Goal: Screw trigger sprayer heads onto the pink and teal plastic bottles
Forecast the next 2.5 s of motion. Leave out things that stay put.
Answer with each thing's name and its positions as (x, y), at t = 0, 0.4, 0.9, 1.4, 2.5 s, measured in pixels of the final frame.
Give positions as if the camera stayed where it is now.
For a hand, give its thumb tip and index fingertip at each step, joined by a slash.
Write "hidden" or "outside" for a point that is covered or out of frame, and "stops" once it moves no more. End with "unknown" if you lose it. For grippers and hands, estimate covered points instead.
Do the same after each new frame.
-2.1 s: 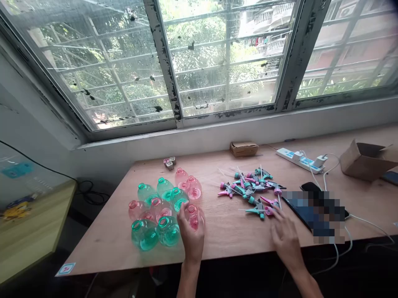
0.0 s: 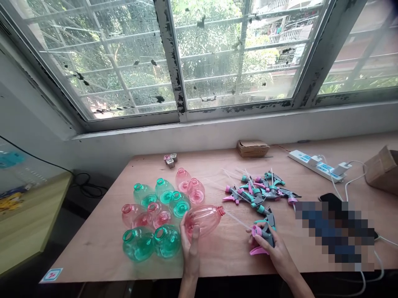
translucent pink plastic bottle: (203, 221) (220, 227) (219, 227) (217, 222) (221, 220)
pink and grey trigger sprayer head: (262, 239) (255, 240) (251, 235) stops
left hand: (194, 224)/(186, 212) (215, 234)/(205, 212) (220, 236)/(202, 210) (214, 229)/(194, 209) (217, 233)/(205, 211)
right hand: (257, 233)/(256, 230) (247, 236)/(245, 227) (242, 230)/(243, 226) (240, 230)/(237, 227) (241, 228)/(239, 230)

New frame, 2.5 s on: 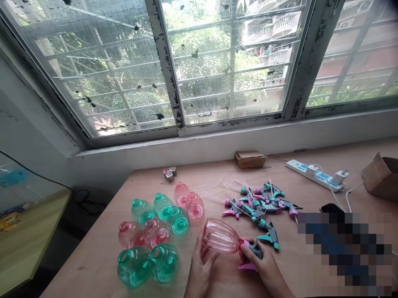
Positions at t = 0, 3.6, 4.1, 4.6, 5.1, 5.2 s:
translucent pink plastic bottle: (221, 237) (217, 238) (217, 239) (221, 245) (220, 243) (220, 242)
right hand: (242, 245)/(241, 248) (238, 248)/(238, 241) (237, 252)/(237, 245) (243, 258)/(243, 248) (242, 256)/(242, 248) (243, 253)/(242, 245)

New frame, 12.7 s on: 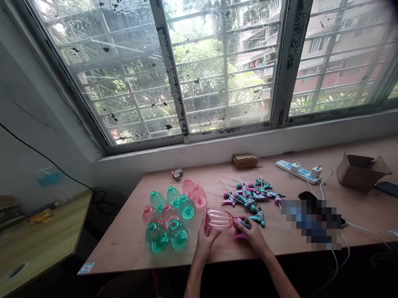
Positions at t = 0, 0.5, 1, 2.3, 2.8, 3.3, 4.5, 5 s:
pink and grey trigger sprayer head: (244, 225) (245, 227) (243, 228) (241, 234) stops
left hand: (220, 230)/(209, 212) (220, 230)/(210, 211) (220, 230)/(209, 212) (217, 237)/(203, 221) stops
right hand: (236, 222)/(235, 221) (237, 223)/(237, 222) (235, 226)/(235, 223) (231, 230)/(232, 229) stops

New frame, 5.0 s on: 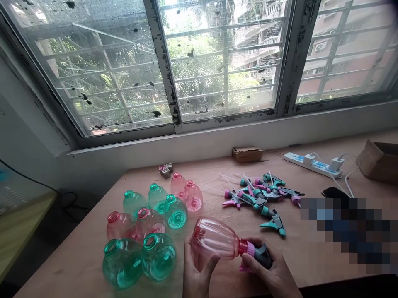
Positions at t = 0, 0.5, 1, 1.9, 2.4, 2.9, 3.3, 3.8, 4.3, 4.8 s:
left hand: (214, 250)/(198, 231) (213, 248)/(199, 229) (213, 248)/(201, 228) (212, 248)/(198, 230) (217, 251)/(199, 228) (217, 254)/(198, 228) (220, 257)/(198, 227) (219, 256)/(195, 227) (220, 255)/(198, 227) (220, 252)/(195, 225)

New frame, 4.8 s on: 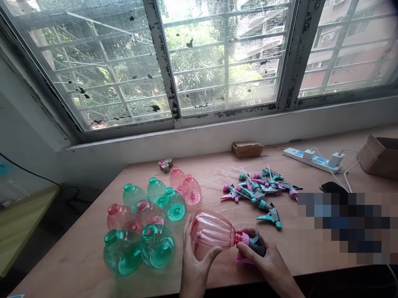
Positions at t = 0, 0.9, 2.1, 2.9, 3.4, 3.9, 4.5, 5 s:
translucent pink plastic bottle: (213, 231) (215, 228) (217, 227) (215, 230) (215, 231) (216, 234) (216, 240) (216, 284)
pink and grey trigger sprayer head: (254, 245) (254, 244) (255, 244) (254, 246) (253, 247) (254, 249) (257, 251) (281, 296)
left hand: (216, 242)/(192, 217) (212, 238)/(197, 221) (216, 241)/(196, 219) (215, 242)/(198, 219) (211, 241)/(196, 220) (214, 247)/(196, 222) (214, 254)/(198, 222) (184, 274)/(190, 236)
right hand: (239, 242)/(237, 236) (239, 239)/(238, 232) (241, 238)/(239, 232) (240, 239)/(236, 237) (239, 241)/(237, 245) (240, 243)/(239, 246) (244, 249)/(241, 246) (261, 294)/(249, 278)

